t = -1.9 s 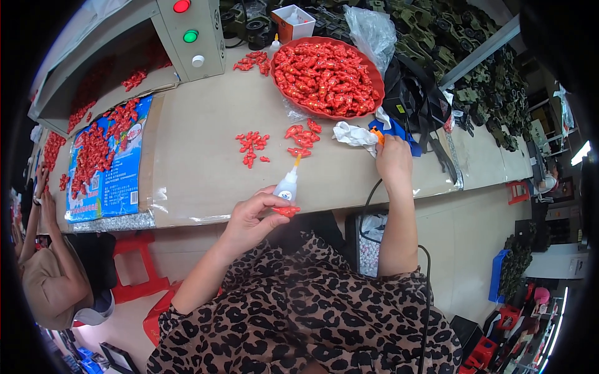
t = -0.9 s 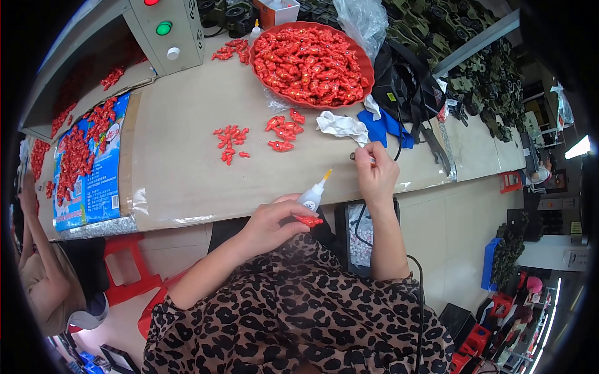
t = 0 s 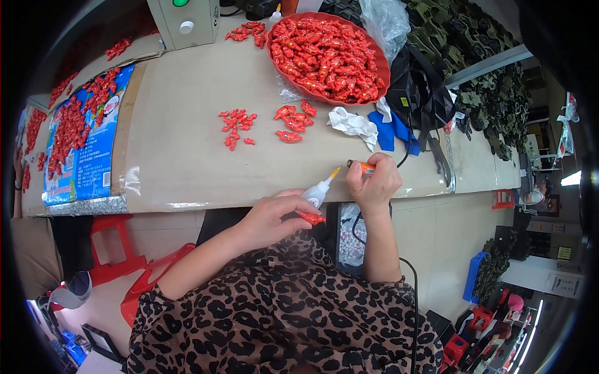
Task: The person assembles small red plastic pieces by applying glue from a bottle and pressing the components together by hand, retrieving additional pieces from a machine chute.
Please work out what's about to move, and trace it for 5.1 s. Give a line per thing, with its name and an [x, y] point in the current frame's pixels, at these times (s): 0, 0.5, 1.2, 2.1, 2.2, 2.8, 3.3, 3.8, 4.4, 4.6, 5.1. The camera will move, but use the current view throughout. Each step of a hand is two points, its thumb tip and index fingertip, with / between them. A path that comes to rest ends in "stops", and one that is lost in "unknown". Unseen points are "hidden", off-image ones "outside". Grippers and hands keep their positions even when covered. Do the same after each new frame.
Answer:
white glue bottle with yellow nozzle: [317, 194] [317, 193] [318, 192] [184, 248] [184, 250] [192, 240] [194, 239] [194, 239] [194, 240] [194, 240] [189, 242]
red plastic figurine body: [312, 218] [312, 218] [313, 216] [194, 262] [194, 263] [204, 253] [205, 252] [205, 252] [205, 252] [205, 253] [200, 254]
orange lighter: [362, 167] [360, 167] [360, 167] [211, 228] [203, 211] [201, 202] [201, 204] stops
left hand: [310, 227]/[317, 215] [311, 227]/[318, 215] [311, 227]/[319, 213] [200, 268]/[194, 258] [201, 267]/[194, 258] [208, 257]/[203, 248] [209, 257]/[204, 248] unknown
right hand: [355, 162]/[373, 162] [354, 162]/[372, 164] [353, 161]/[371, 164] [201, 235]/[211, 222] [192, 221]/[202, 205] [192, 209]/[200, 196] [192, 210]/[200, 197] [193, 210]/[200, 196] [194, 210]/[197, 193] [192, 211]/[190, 189] [194, 217]/[204, 207]

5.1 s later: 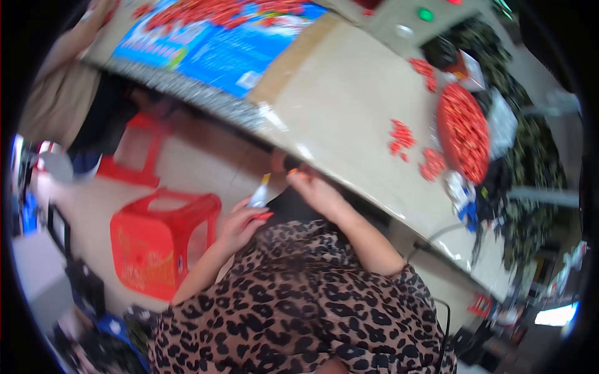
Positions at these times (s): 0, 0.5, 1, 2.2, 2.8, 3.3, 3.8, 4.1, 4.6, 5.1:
white glue bottle with yellow nozzle: [258, 197] [308, 199] [411, 195] [432, 206] [430, 176] [444, 179] [431, 169] [440, 174] [441, 187] [434, 189]
red plastic figurine body: [263, 216] [306, 224] [400, 218] [420, 222] [421, 194] [399, 151] [402, 171] [399, 159] [393, 161] [394, 163]
orange lighter: [294, 173] [456, 193] [447, 204] stops
crumpled white tissue: [457, 189] [457, 189] [457, 189] [475, 197] [464, 198] stops
left hand: [262, 224]/[265, 213] [304, 233]/[309, 223] [392, 225]/[406, 214] [415, 227]/[427, 222] [418, 203]/[422, 185] [396, 159]/[397, 139] [404, 178]/[408, 162] [402, 169]/[401, 156] [393, 172]/[393, 157] [393, 173]/[394, 158]
right hand: [291, 179]/[296, 175] [449, 201]/[448, 188] [454, 199]/[461, 198] [481, 204]/[476, 195] [432, 183]/[426, 171] [455, 182]/[448, 170] [447, 171]/[434, 163] [454, 176]/[446, 168] [446, 190]/[445, 181] [434, 190]/[439, 183]

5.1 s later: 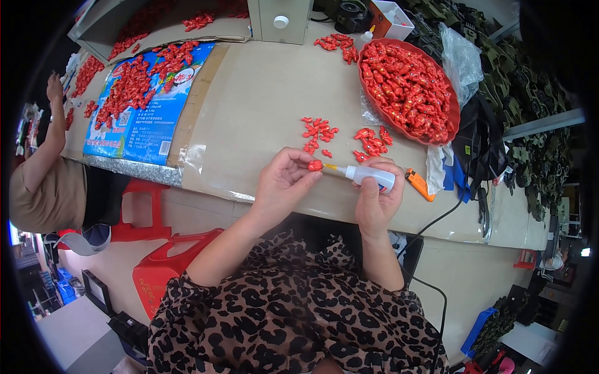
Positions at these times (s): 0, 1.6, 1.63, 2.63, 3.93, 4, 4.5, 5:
white glue bottle with yellow nozzle: [370, 177] [370, 176] [370, 176] [368, 161] [359, 168] [359, 168] [361, 172] [368, 166]
red plastic figurine body: [315, 165] [315, 166] [315, 166] [307, 166] [303, 170] [303, 170] [303, 170] [308, 167]
left hand: [318, 176]/[314, 160] [319, 176]/[313, 161] [319, 176]/[313, 161] [299, 149]/[309, 160] stops
right hand: [368, 179]/[377, 167] [368, 177]/[376, 167] [368, 177]/[376, 166] [388, 154]/[376, 151] [360, 165]/[364, 157] [360, 165]/[364, 157] [360, 170]/[365, 161] [381, 161]/[374, 157]

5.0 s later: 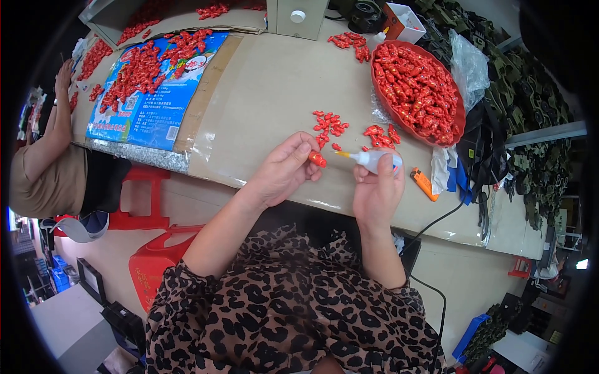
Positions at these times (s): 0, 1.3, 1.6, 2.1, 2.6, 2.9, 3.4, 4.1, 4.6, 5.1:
white glue bottle with yellow nozzle: [377, 162] [376, 169] [376, 170] [373, 172] [380, 165] [373, 161] [352, 150] [369, 175] [365, 178] [359, 178]
red plastic figurine body: [317, 159] [322, 156] [322, 156] [322, 154] [321, 153] [316, 148] [308, 150] [328, 166] [328, 170] [325, 171]
tiny red plastic piece: [337, 147] [337, 147] [337, 147] [337, 147] [337, 147] [337, 147] [334, 147] [345, 167] [339, 173] [332, 176]
left hand: [308, 143]/[316, 152] [316, 157]/[319, 143] [316, 157]/[318, 143] [317, 158]/[318, 142] [316, 158]/[318, 141] [306, 151]/[312, 141] [295, 140]/[306, 144] [316, 152]/[326, 159] [317, 156]/[326, 164] [316, 154]/[326, 165]
right hand: [390, 157]/[383, 153] [379, 165]/[382, 159] [379, 166]/[382, 160] [380, 166]/[377, 162] [387, 164]/[386, 156] [370, 162]/[377, 148] [341, 153]/[350, 149] [354, 165]/[349, 165] [347, 169]/[343, 171] [340, 171]/[339, 172]

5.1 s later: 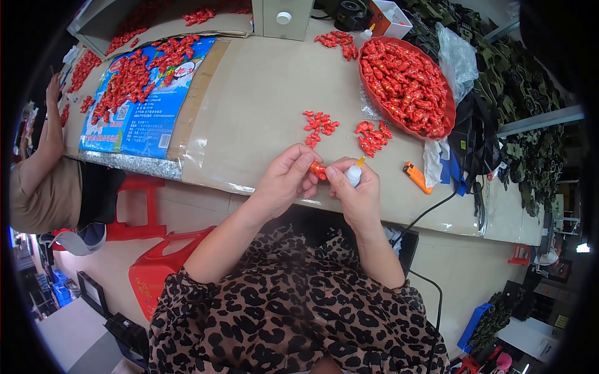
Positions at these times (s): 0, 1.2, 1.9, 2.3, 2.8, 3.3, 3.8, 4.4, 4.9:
white glue bottle with yellow nozzle: [352, 176] [353, 177] [350, 184] [349, 183] [348, 185] [346, 187] [345, 190] [348, 185] [348, 184]
left hand: [308, 155]/[318, 164] [316, 163]/[332, 156] [319, 171]/[333, 164] [318, 172]/[332, 165] [316, 172]/[332, 167] [315, 173]/[329, 168] [314, 176]/[328, 170] [315, 174]/[330, 163] [320, 172]/[333, 166]
right hand: [333, 169]/[332, 171] [330, 174]/[331, 168] [329, 180]/[330, 174] [329, 182]/[330, 174] [328, 182]/[330, 176] [327, 185]/[329, 177] [326, 187]/[328, 178] [329, 182]/[328, 173] [328, 182]/[330, 175]

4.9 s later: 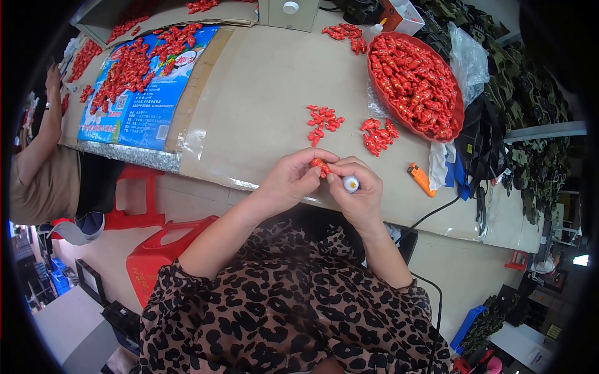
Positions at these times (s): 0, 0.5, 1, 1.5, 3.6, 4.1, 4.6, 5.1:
tiny red plastic piece: [324, 174] [323, 174] [323, 174] [322, 176] [322, 174] [322, 174] [322, 174] [336, 173]

